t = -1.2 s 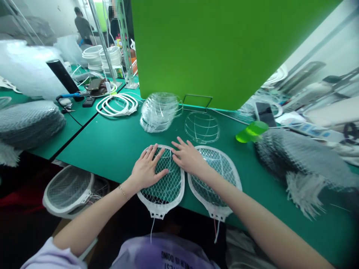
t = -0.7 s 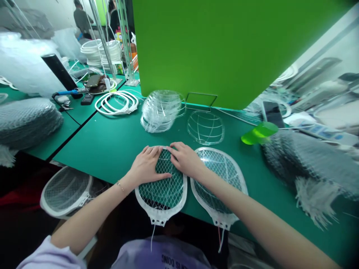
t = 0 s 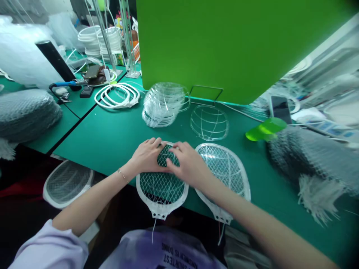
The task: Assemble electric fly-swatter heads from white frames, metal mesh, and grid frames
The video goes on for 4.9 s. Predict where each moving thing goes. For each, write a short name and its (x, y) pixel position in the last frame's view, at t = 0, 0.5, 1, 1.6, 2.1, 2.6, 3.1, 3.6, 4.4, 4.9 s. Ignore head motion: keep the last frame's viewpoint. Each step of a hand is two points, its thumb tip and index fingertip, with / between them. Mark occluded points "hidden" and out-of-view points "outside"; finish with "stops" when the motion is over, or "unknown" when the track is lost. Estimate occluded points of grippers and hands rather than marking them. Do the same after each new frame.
white swatter frame with metal mesh: (163, 178) (164, 180) (154, 186) (160, 218) outside (225, 194) (216, 175) (213, 176) (216, 177) (218, 177)
left hand: (173, 169)/(167, 144) (146, 157)/(155, 150) (114, 184)/(128, 176) (101, 242)/(127, 233) unknown
right hand: (166, 163)/(166, 158) (135, 206)/(137, 198) (153, 229)/(148, 221) outside/(144, 258) unknown

